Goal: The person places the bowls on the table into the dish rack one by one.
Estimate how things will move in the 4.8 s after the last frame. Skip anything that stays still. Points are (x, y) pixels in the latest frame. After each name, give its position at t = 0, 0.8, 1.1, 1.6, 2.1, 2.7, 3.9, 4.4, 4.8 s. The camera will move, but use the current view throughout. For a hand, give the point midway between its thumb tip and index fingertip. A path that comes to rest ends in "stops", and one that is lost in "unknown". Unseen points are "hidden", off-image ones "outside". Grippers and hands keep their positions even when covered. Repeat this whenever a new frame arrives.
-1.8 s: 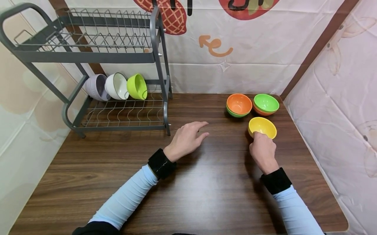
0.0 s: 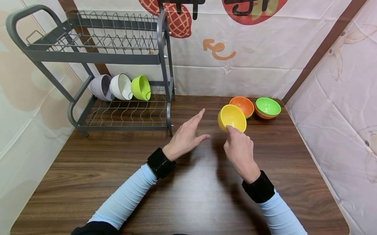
yellow bowl: (232, 119) (215, 117) (208, 117) (202, 116) (175, 113) (155, 108) (155, 88) (160, 87) (160, 87)
left hand: (199, 122) (199, 121) (196, 119) (189, 118) (167, 116) (150, 112) (151, 88) stops
right hand: (219, 130) (202, 130) (194, 130) (187, 131) (179, 128) (169, 130) (165, 131) stops

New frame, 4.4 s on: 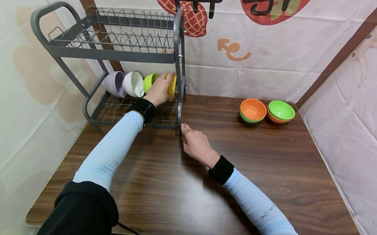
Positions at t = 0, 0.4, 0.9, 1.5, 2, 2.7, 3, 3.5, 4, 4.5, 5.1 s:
left hand: (165, 87) (165, 86) (165, 88) (164, 87) (165, 87) (165, 102) (181, 118) (204, 126) (214, 129) (213, 128) (214, 121)
right hand: (175, 131) (175, 131) (177, 130) (177, 131) (178, 131) (183, 130) (192, 130) (232, 118) (245, 121) stops

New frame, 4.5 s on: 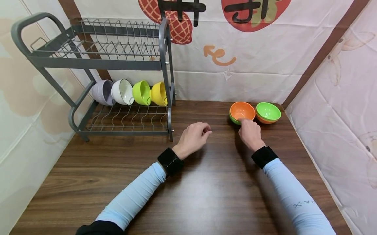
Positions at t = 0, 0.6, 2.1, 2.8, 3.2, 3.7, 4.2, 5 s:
orange bowl: (243, 112) (243, 113) (219, 111) (209, 112) (204, 111) (184, 108) (160, 111) (98, 108)
left hand: (203, 132) (203, 124) (200, 116) (197, 113) (192, 112) (179, 111) (156, 115) (93, 111)
right hand: (233, 123) (234, 121) (212, 124) (200, 124) (192, 124) (186, 125) (175, 131) (166, 138)

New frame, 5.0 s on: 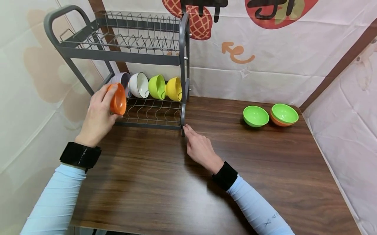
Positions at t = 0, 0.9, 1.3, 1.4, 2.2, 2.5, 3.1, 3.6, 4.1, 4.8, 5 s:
left hand: (112, 102) (109, 105) (107, 105) (105, 106) (107, 102) (129, 102) (187, 125) (215, 122) unknown
right hand: (179, 133) (179, 134) (179, 134) (179, 134) (179, 134) (182, 137) (213, 127) (248, 122) (249, 128) (246, 133) (245, 134)

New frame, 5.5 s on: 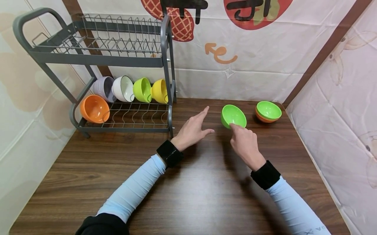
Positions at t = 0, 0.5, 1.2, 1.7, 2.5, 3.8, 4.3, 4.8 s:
green bowl: (234, 117) (226, 115) (218, 115) (212, 116) (181, 117) (119, 111) (113, 108) (114, 110)
left hand: (203, 118) (204, 118) (203, 119) (199, 117) (173, 120) (113, 113) (106, 109) (108, 111)
right hand: (225, 129) (217, 128) (207, 128) (199, 127) (189, 126) (166, 134) stops

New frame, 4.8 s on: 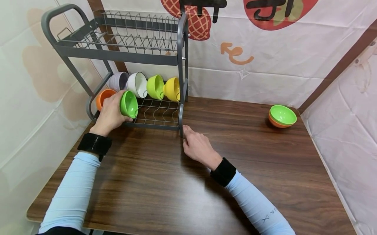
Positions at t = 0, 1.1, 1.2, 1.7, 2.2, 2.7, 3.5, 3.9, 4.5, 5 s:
green bowl: (283, 115) (283, 115) (283, 115) (283, 115) (283, 114) (282, 116) (271, 116) (263, 115) (248, 115) (235, 114)
left hand: (122, 106) (131, 101) (136, 104) (171, 118) (194, 125) (204, 126) (214, 123) (212, 121) (215, 122) (216, 119)
right hand: (176, 132) (205, 122) (218, 117) (265, 118) (267, 125) (270, 126) (260, 125) (252, 125) (238, 126) (225, 127)

